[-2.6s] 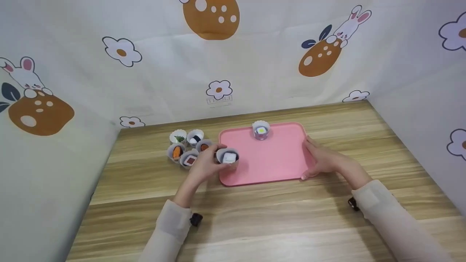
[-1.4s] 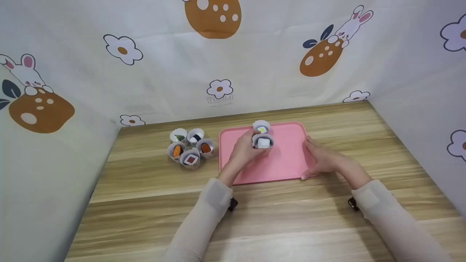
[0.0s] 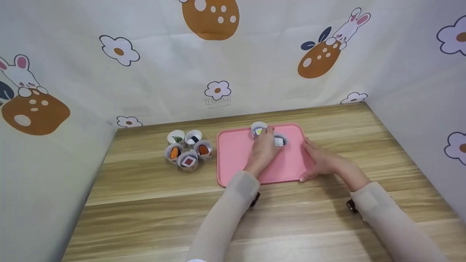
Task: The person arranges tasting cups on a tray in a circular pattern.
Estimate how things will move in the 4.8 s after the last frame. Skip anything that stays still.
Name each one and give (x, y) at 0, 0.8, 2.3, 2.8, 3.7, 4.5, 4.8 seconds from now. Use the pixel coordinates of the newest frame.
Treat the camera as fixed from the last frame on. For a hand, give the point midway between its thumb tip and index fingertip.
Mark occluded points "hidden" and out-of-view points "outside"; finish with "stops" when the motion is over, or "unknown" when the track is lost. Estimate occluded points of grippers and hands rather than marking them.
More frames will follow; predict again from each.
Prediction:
left hand: (275, 140) (274, 138) (267, 143) (259, 143) (236, 140) (209, 139) (197, 140)

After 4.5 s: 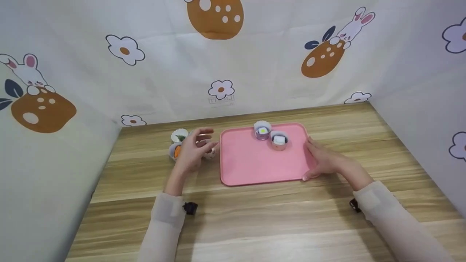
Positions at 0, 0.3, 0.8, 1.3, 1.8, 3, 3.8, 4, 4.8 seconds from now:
left hand: (212, 138) (201, 138) (182, 142) (172, 146) (171, 151) (172, 153) (166, 152) (165, 152) (165, 146)

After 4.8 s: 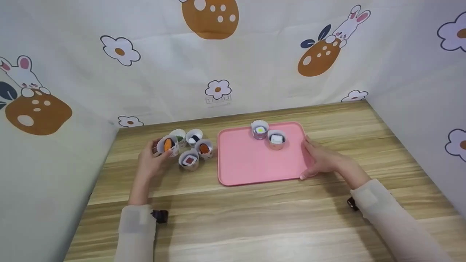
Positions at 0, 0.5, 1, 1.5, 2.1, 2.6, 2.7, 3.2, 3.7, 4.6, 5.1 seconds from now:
paper cup with orange sushi: (167, 146) (172, 143) (181, 141) (193, 141) (215, 143) (231, 143) (233, 144) (243, 145) (251, 147) (265, 152) (272, 154)
left hand: (163, 146) (168, 143) (177, 141) (190, 141) (213, 143) (229, 143) (231, 143) (241, 145) (250, 147) (263, 152) (270, 154)

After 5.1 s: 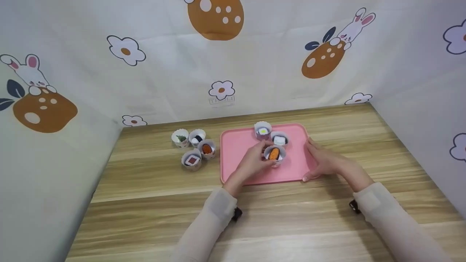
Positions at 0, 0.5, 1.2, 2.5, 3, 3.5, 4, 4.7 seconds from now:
left hand: (273, 155) (276, 157) (278, 156) (277, 155) (273, 154) (268, 153) (260, 151) (247, 147)

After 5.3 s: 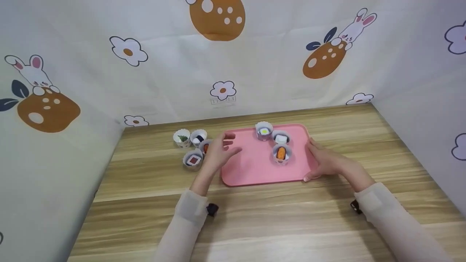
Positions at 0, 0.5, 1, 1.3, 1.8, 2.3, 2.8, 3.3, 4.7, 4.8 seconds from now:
left hand: (235, 143) (223, 143) (212, 144) (205, 146) (194, 147) (191, 149) (189, 152) (190, 155) (192, 161) (192, 161)

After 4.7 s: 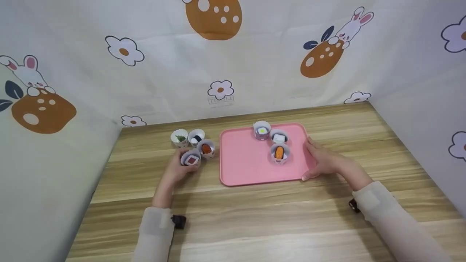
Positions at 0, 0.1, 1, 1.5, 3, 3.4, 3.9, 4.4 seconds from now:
paper cup with red-centered square sushi: (191, 160) (191, 160) (191, 159) (192, 158) (200, 159) (203, 159) (208, 158) (214, 158)
left hand: (189, 161) (190, 161) (190, 161) (190, 160) (198, 160) (201, 160) (207, 159) (214, 158)

